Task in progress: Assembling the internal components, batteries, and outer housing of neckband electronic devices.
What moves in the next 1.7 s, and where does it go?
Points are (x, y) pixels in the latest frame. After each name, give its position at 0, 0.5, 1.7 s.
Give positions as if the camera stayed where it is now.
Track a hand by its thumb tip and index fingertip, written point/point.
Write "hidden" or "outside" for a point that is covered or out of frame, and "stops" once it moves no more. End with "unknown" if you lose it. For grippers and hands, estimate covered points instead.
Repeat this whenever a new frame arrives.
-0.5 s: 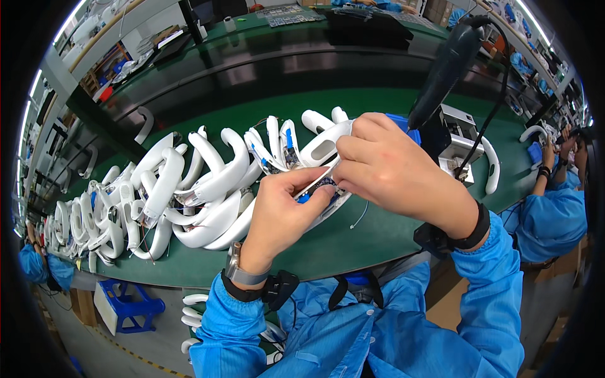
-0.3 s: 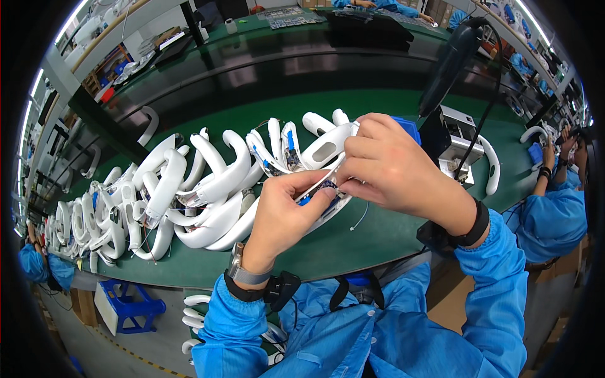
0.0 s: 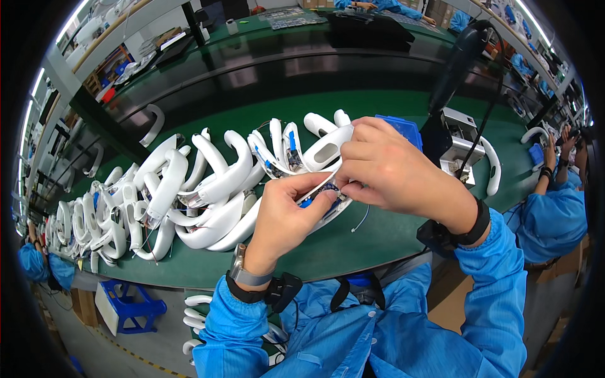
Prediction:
white neckband housing with circuit board and blue battery: (328, 192) (328, 186) (327, 176)
left hand: (332, 194)/(334, 178) (329, 187)/(330, 170) (337, 193)/(330, 151)
right hand: (349, 190)/(349, 182) (371, 206)/(358, 190) (359, 173)/(362, 166)

